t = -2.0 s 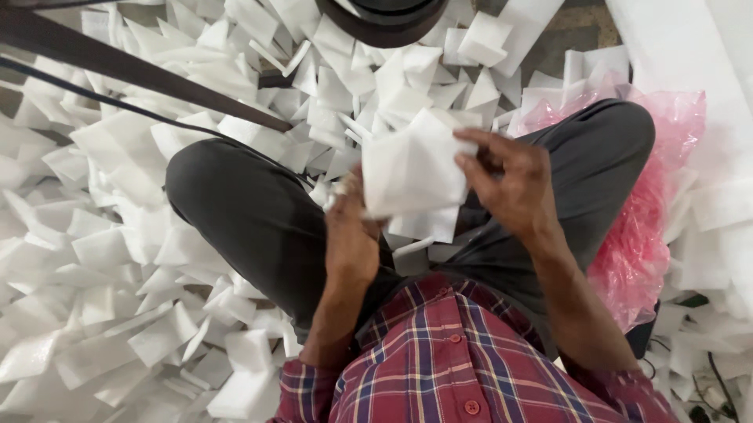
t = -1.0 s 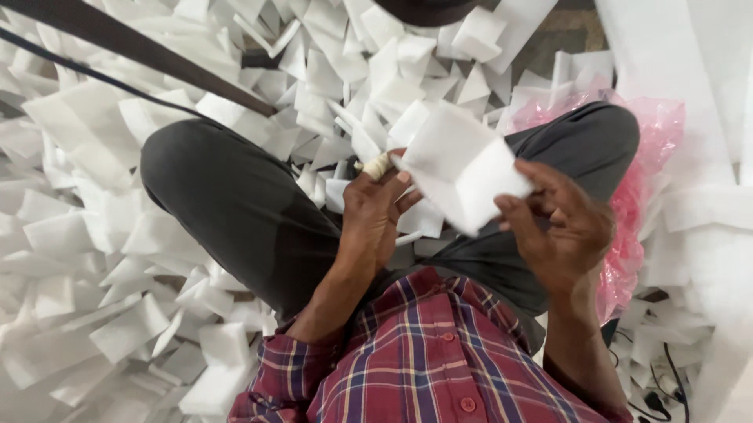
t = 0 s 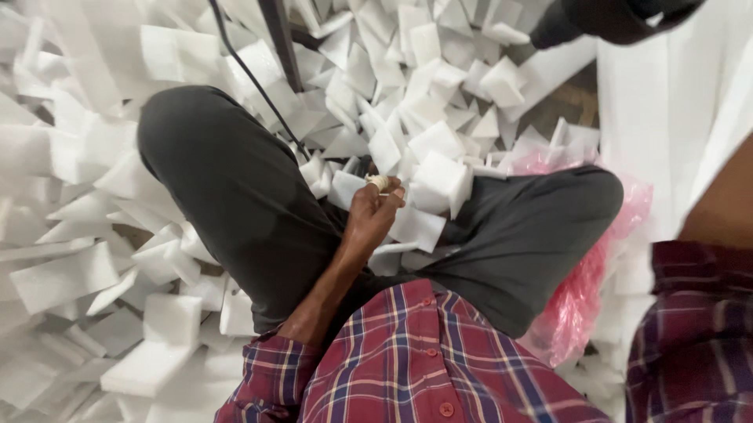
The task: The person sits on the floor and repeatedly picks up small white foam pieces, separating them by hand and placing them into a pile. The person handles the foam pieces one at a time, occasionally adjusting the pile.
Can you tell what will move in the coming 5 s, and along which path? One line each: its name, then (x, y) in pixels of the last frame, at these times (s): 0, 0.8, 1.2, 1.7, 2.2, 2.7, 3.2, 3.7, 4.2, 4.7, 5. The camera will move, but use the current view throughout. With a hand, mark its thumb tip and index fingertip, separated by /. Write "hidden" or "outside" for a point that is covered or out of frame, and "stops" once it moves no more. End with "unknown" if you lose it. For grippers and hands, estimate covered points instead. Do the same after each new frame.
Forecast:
white L-shaped foam piece: (435, 142) (428, 131) (467, 171) (528, 152) (512, 156) (516, 169) (506, 174) (508, 160) (523, 175) (500, 181) (495, 189)
flat white foam square: hidden hidden hidden hidden hidden hidden hidden (381, 146) (412, 144) (453, 166) (457, 173)
left hand: (399, 193)/(399, 182) (390, 179)/(373, 164) (409, 196)/(395, 177) (446, 209)/(437, 182) (441, 183)/(434, 163) (395, 185)/(387, 180) (411, 180)/(412, 163) (404, 172)/(407, 165) (427, 161)/(424, 121) (458, 174)/(451, 150) (461, 174)/(458, 148)
right hand: (536, 113)/(527, 83) (437, 126)/(445, 114) (486, 170)/(487, 163) (552, 190)/(558, 165) (540, 182)/(542, 175) (538, 190)/(549, 181) (534, 190)/(542, 182) (537, 177)/(545, 168) (518, 186)/(553, 163) (486, 194)/(521, 161) (479, 199)/(508, 159)

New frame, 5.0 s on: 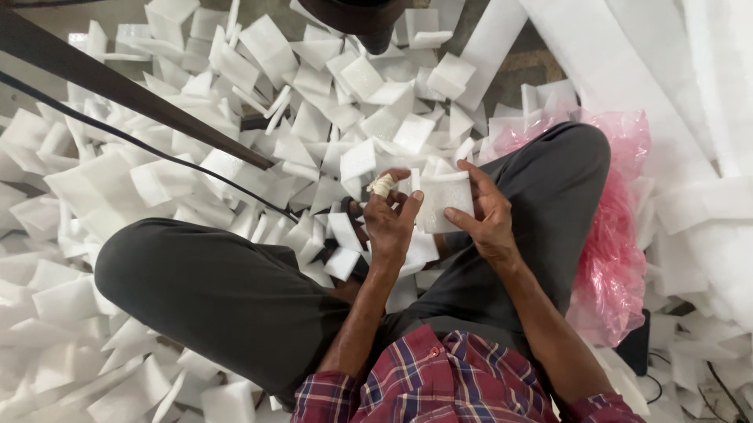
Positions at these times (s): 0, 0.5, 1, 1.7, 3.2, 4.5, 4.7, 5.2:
white L-shaped foam piece: (447, 200) (452, 190) (452, 188) (445, 190) (417, 115) (431, 209) (439, 210) (437, 178)
flat white foam square: (416, 195) (417, 197) (420, 187) (412, 192) (381, 122) (396, 200) (399, 209) (399, 182)
left hand: (420, 195)/(408, 172) (418, 198)/(413, 166) (432, 206)/(416, 161) (418, 207)/(402, 162) (366, 158)/(362, 89) (382, 205)/(379, 165) (392, 202)/(395, 165) (391, 169)/(379, 159)
right hand: (448, 209)/(461, 162) (453, 198)/(475, 150) (455, 196)/(476, 150) (443, 203)/(471, 147) (408, 133)/(446, 59) (439, 214)/(440, 170) (444, 196)/(441, 177) (442, 150)/(438, 142)

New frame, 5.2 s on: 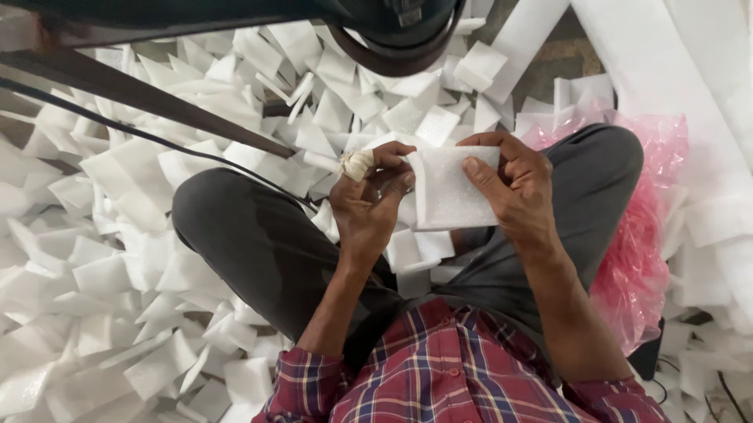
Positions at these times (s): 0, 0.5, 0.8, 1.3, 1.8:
white L-shaped foam piece: (458, 187) (455, 101) (450, 157) (462, 239) (459, 259)
flat white foam square: (419, 188) (410, 115) (413, 163) (425, 238) (426, 251)
left hand: (412, 174)/(400, 165) (399, 81)/(390, 62) (402, 146)/(403, 130) (417, 221)/(418, 209) (422, 236)/(425, 223)
right hand: (465, 158)/(461, 150) (461, 61)/(463, 51) (448, 128)/(443, 120) (473, 200)/(448, 194) (481, 230)/(454, 210)

